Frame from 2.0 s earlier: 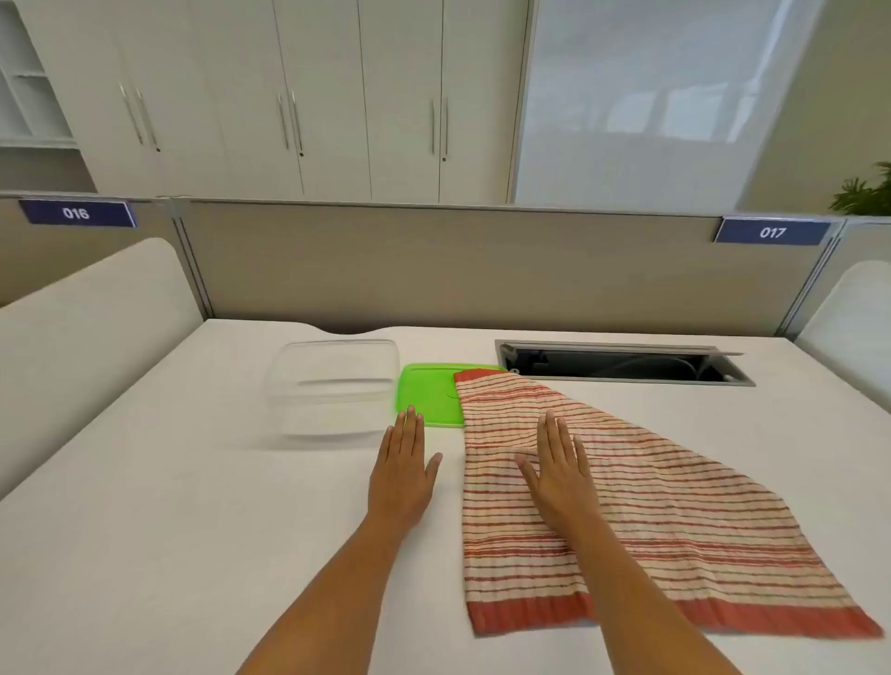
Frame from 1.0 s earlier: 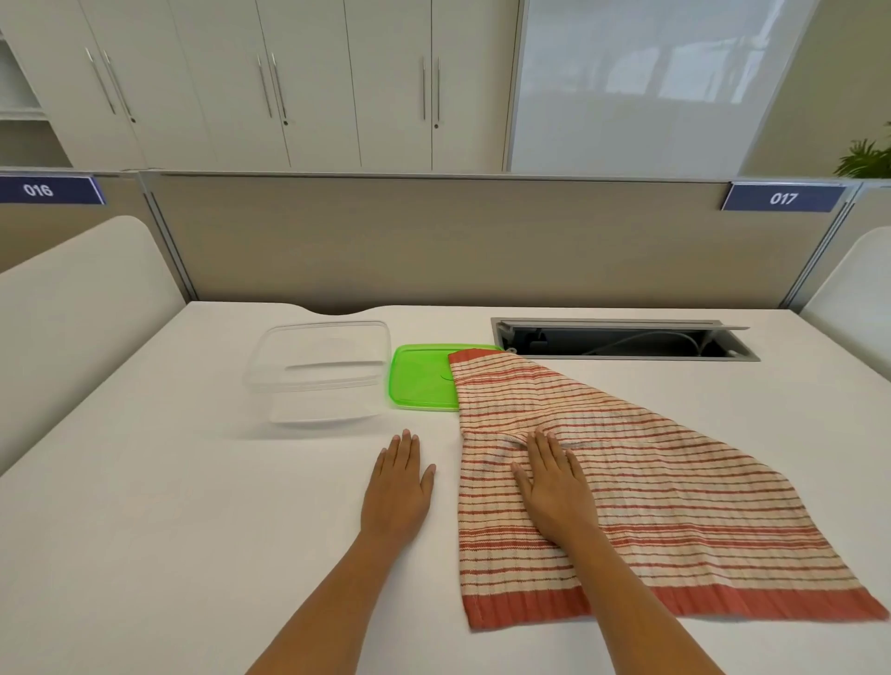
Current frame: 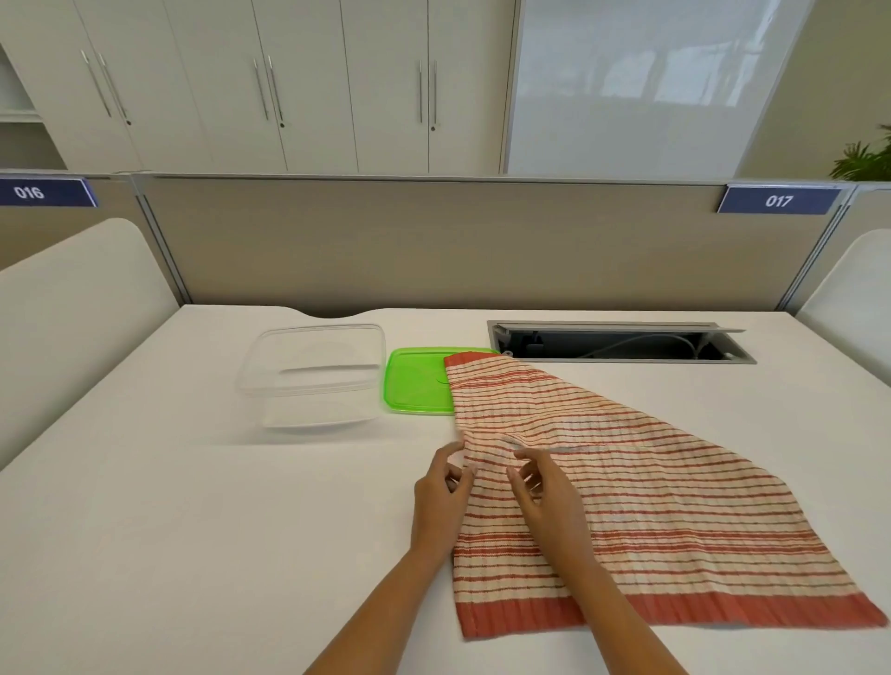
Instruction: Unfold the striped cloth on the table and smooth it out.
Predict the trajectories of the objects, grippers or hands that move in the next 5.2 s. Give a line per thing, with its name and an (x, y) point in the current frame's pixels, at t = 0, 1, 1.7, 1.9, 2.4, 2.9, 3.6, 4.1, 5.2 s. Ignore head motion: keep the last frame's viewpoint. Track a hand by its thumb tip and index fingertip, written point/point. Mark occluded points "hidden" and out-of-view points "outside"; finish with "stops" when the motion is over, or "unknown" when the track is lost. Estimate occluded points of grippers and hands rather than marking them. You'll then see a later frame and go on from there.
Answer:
red and white striped cloth: (624, 512) (676, 516) (593, 445) (502, 431) (482, 457) (482, 470) (487, 464) (483, 457) (501, 429)
left hand: (474, 463)/(467, 444) (525, 423)/(533, 411) (374, 337)/(376, 317) (298, 264)/(305, 262) (318, 314)/(320, 308) (482, 295)/(500, 289) (462, 289)/(495, 297) (444, 270)/(470, 288) (498, 187)/(520, 154)
right hand: (504, 471)/(512, 452) (559, 421)/(547, 380) (752, 296)/(736, 271) (721, 326)/(714, 318) (704, 312)/(717, 311) (512, 285)/(496, 277) (489, 287)/(495, 283) (480, 300)/(486, 295) (512, 178)/(525, 149)

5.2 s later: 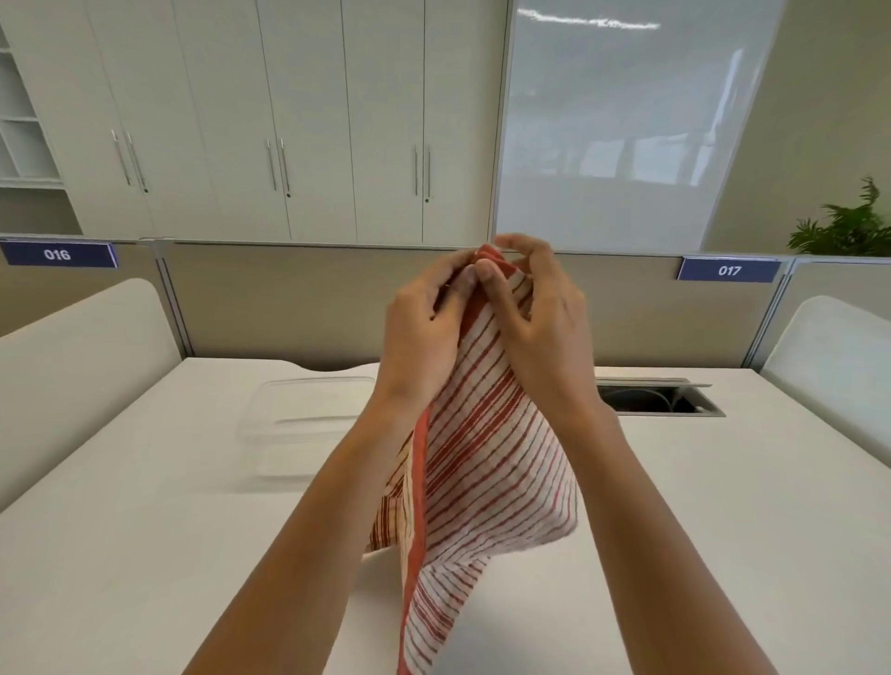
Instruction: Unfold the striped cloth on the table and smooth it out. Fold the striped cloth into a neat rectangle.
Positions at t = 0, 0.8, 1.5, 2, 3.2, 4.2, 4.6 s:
red and white striped cloth: (476, 459) (534, 413) (509, 432) (469, 552) (467, 559) (426, 546) (414, 543)
left hand: (473, 266)/(489, 242) (431, 427)/(437, 418) (310, 404)/(313, 402) (338, 447)/(333, 448) (315, 513)/(311, 497) (404, 446)/(402, 433) (377, 449)/(381, 453)
right hand: (483, 261)/(494, 238) (611, 192)/(607, 205) (686, 318)/(679, 325) (607, 436)/(608, 445) (613, 516)/(619, 518) (483, 492)/(485, 483) (479, 516)/(483, 500)

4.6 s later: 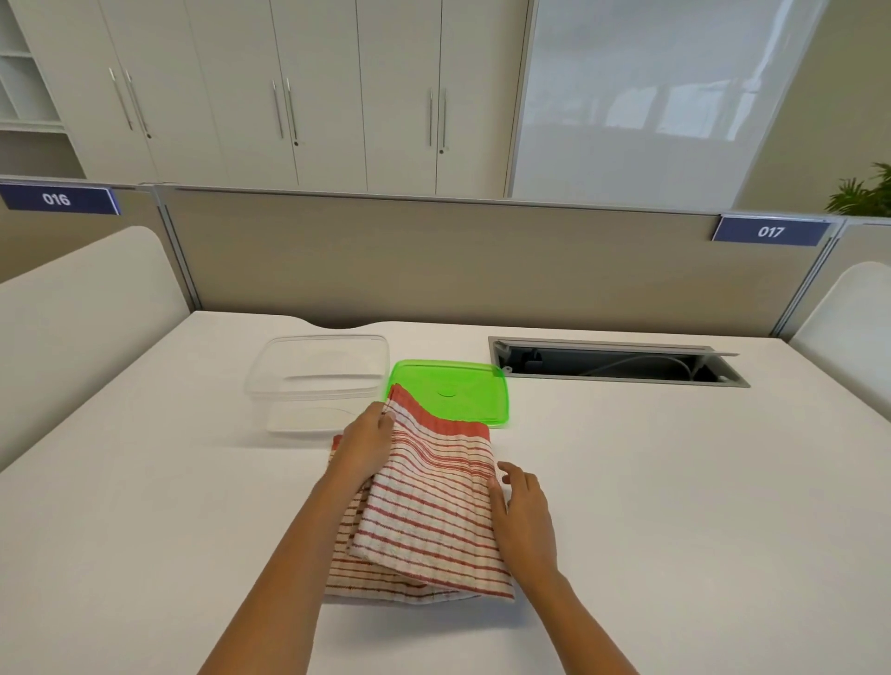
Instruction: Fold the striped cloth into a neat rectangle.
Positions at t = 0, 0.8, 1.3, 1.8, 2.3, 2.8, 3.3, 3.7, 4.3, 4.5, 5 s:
red and white striped cloth: (425, 504) (394, 517) (444, 530) (456, 534) (486, 513) (497, 439) (484, 416) (475, 408) (511, 389) (499, 427) (474, 502)
left hand: (388, 410)/(392, 413) (331, 457)/(323, 444) (367, 509)/(334, 466) (396, 464)/(387, 449) (427, 486)/(412, 483) (446, 431)/(451, 412) (469, 347)/(487, 355) (434, 339)/(455, 350) (418, 396)/(433, 362) (403, 392)/(422, 378) (403, 472)/(406, 482)
right hand: (491, 479)/(495, 464) (470, 490)/(476, 472) (509, 477)/(500, 461) (505, 513)/(525, 488) (517, 443)/(495, 432) (568, 383)/(554, 360) (567, 416)/(531, 418) (532, 416)/(509, 410) (590, 399)/(585, 385) (585, 399)/(574, 400) (559, 483)/(553, 477)

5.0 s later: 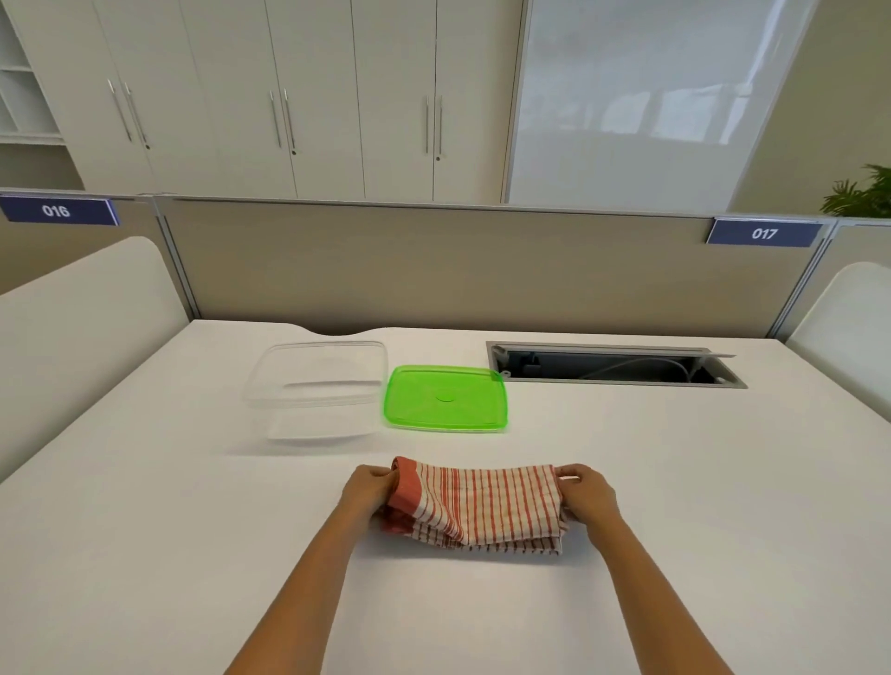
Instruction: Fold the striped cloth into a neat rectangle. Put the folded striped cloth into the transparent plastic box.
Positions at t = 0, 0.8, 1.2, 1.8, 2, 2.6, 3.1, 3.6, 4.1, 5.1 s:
red and white striped cloth: (473, 507) (471, 508) (472, 511) (473, 510) (473, 512) (479, 514) (473, 511) (476, 507) (470, 495) (329, 357)
left hand: (402, 478)/(406, 488) (410, 465)/(394, 475) (403, 477)/(397, 480) (397, 478)/(395, 484) (395, 479)/(394, 486) (394, 478)/(393, 479) (462, 473)/(460, 443) (403, 490)/(381, 476) (406, 486)/(390, 487) (282, 348)/(264, 341)
right hand: (558, 486)/(552, 481) (555, 480)/(560, 510) (544, 479)/(546, 476) (543, 469)/(544, 477) (543, 474)/(549, 480) (552, 529)/(562, 498) (493, 478)/(500, 444) (534, 494)/(564, 468) (531, 482)/(540, 473) (389, 357)/(391, 340)

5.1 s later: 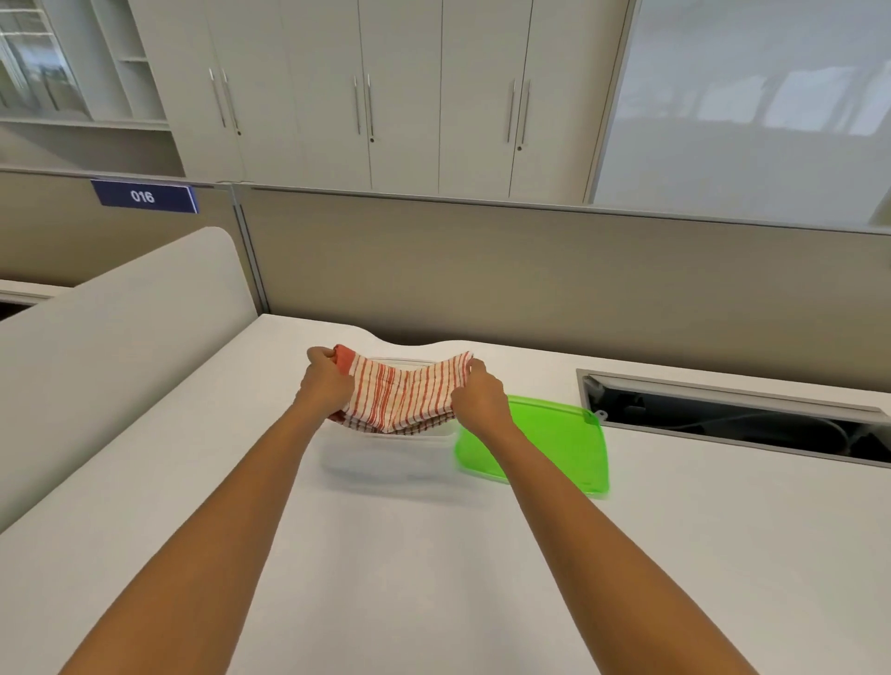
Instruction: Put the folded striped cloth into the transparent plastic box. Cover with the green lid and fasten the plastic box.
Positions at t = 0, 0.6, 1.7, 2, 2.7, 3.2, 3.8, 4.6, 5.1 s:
red and white striped cloth: (402, 395) (400, 412) (390, 414) stops
green plastic lid: (540, 443) (540, 443) (532, 443) (568, 427) (462, 419) (399, 407) (387, 405) stops
left hand: (347, 368)/(329, 357) (367, 390)/(357, 405) (402, 431)/(401, 411) (435, 389)/(436, 372) (368, 380)/(379, 384) (315, 383)/(320, 373) (310, 380)/(317, 379) (335, 350)/(329, 360) (340, 349)/(335, 365)
right hand: (469, 392)/(472, 368) (444, 390)/(437, 388) (598, 484)/(579, 468) (588, 404)/(594, 380) (522, 427)/(552, 405) (455, 407)/(477, 385) (439, 398)/(464, 383) (461, 357)/(451, 374) (464, 360)/(450, 381)

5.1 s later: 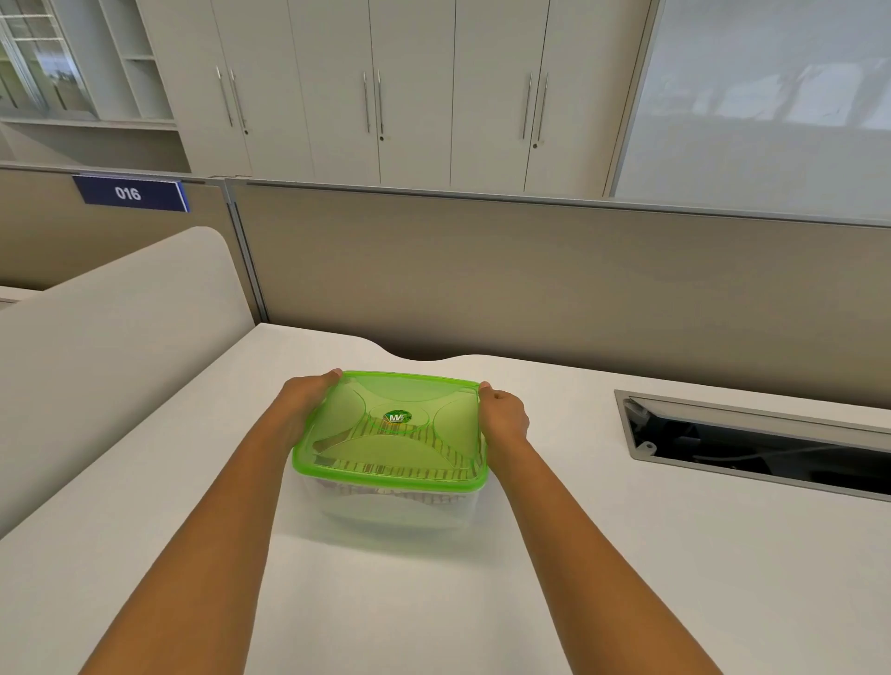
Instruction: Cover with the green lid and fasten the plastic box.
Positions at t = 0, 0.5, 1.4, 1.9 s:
left hand: (344, 370)/(338, 387) (344, 376)/(340, 394) (330, 367)/(330, 382) (321, 382)/(329, 380)
right hand: (489, 383)/(472, 408) (486, 390)/(475, 410) (487, 386)/(487, 397) (486, 431)/(494, 418)

